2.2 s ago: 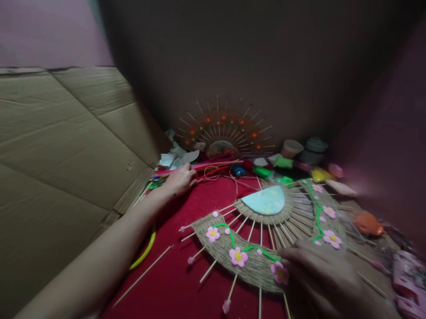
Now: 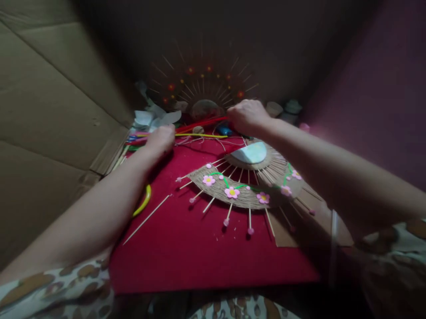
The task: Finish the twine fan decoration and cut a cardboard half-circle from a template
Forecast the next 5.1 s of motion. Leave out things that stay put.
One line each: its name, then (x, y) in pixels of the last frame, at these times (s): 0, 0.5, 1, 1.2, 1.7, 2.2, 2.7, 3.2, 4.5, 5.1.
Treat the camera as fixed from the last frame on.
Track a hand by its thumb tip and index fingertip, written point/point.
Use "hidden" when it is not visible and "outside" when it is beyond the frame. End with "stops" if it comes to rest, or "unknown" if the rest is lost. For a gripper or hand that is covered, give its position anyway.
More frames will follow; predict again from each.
red pipe cleaner: (203, 123) (281, 152) (276, 215) (254, 230) (219, 214) (205, 204) (181, 187) (182, 188) stops
right hand: (236, 121)/(234, 121) (312, 169)/(305, 180) (296, 233)/(282, 241) (270, 243)/(268, 254) (259, 233)/(262, 243) (204, 213)/(210, 223) (192, 184)/(186, 181) (188, 187)/(186, 185) (189, 185)/(187, 189) (191, 184)/(188, 186)

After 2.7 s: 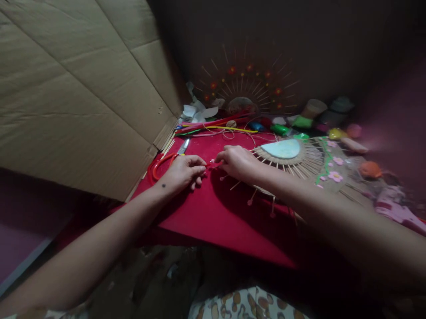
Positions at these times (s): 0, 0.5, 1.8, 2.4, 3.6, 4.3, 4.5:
left hand: (207, 170)/(207, 170) (209, 171)/(213, 172) (206, 169)/(211, 173) (205, 173)/(206, 175) (211, 171)/(210, 180) (214, 164)/(212, 171) (215, 167)/(213, 176)

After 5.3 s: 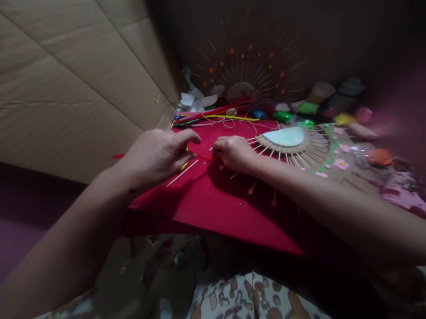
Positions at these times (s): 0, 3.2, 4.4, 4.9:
red pipe cleaner: (170, 155) (207, 234) (203, 245) (319, 143)
scissors with red and yellow handles: (183, 163) (177, 183) (162, 154) (182, 152)
left hand: (192, 157)/(195, 150) (178, 186)/(177, 186) (170, 157)/(161, 154) (212, 159)/(213, 153)
right hand: (216, 153)/(213, 156) (216, 202)/(217, 208) (216, 208)/(220, 213) (283, 155)/(284, 179)

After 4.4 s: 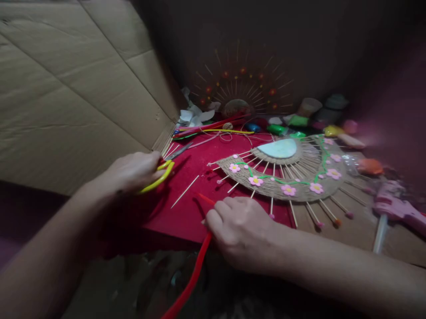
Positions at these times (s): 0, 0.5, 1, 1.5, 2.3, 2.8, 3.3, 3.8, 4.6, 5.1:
red pipe cleaner: (200, 261) (306, 157) (242, 124) (206, 124) (186, 152) (169, 163) (213, 190) (252, 265) (240, 264) (218, 242)
scissors with red and yellow handles: (162, 168) (177, 165) stops
left hand: (169, 171)/(160, 168) (209, 173)/(210, 167) (224, 181)/(222, 184) (225, 185)/(222, 184) (224, 183)/(223, 185) (223, 184)/(223, 186) (223, 188)/(222, 186) (234, 212)/(238, 208) (228, 220)/(230, 215) (220, 204)/(228, 204)
right hand: (213, 222)/(217, 227) (273, 169)/(276, 192) (252, 180)/(243, 176) (236, 189)/(230, 194) (233, 190)/(227, 190) (232, 190)/(227, 190) (233, 190)/(229, 190) (232, 189)/(230, 190) (237, 190)/(235, 191) (234, 190)/(238, 192)

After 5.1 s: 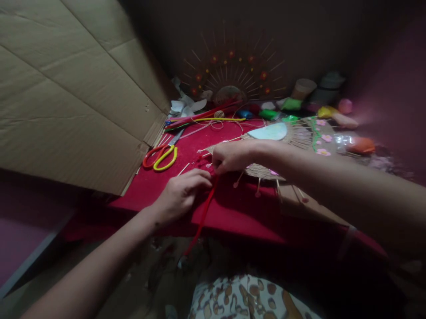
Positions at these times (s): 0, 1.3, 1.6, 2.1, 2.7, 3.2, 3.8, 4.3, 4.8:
red pipe cleaner: (203, 220) (211, 166) (216, 170) (218, 173) (212, 168) (196, 147) (170, 115) (239, 104) (251, 112)
scissors with red and yellow handles: (165, 152) (165, 152) (165, 152) (165, 152) (165, 152) (165, 152) (165, 152) (165, 152) (148, 192)
left hand: (205, 186)/(213, 186) (211, 170)/(210, 174) (220, 177)/(217, 182) (217, 184)/(214, 192) (211, 171)/(212, 172) (217, 171)/(213, 176) (202, 138)/(202, 144) (166, 156)/(160, 153) (157, 198)/(162, 186)
right hand: (220, 174)/(224, 175) (223, 173)/(222, 176) (226, 173)/(222, 177) (225, 173)/(222, 177) (220, 173)/(223, 176) (221, 175)/(221, 175) (211, 173)/(223, 174) (213, 160)/(217, 167) (218, 158)/(221, 164)

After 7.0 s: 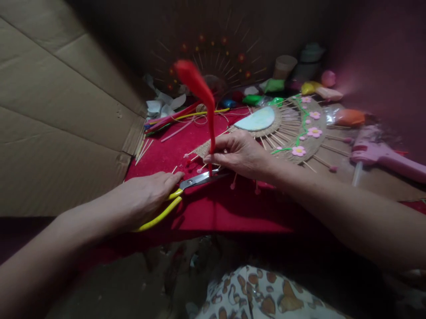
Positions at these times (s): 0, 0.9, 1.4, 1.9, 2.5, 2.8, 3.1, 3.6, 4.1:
red pipe cleaner: (210, 106) (272, 70) (276, 47) (238, 111) hidden hidden hidden hidden hidden
scissors with red and yellow handles: (176, 192) (150, 168) (152, 162) (150, 165) stops
left hand: (177, 197)/(183, 184) (148, 169)/(149, 163) (153, 162)/(154, 159) (249, 179)/(265, 158) (275, 227)/(286, 215) (262, 191)/(262, 193) (272, 182)/(270, 187) (275, 185)/(270, 190) (274, 190)/(274, 192)
right hand: (203, 159)/(208, 164) (228, 111)/(229, 118) (222, 124)/(224, 133) (241, 150)/(262, 165) (324, 183)/(319, 194) (305, 189)/(294, 185) (293, 182)/(290, 187) (282, 184)/(282, 187) (282, 185)/(286, 191)

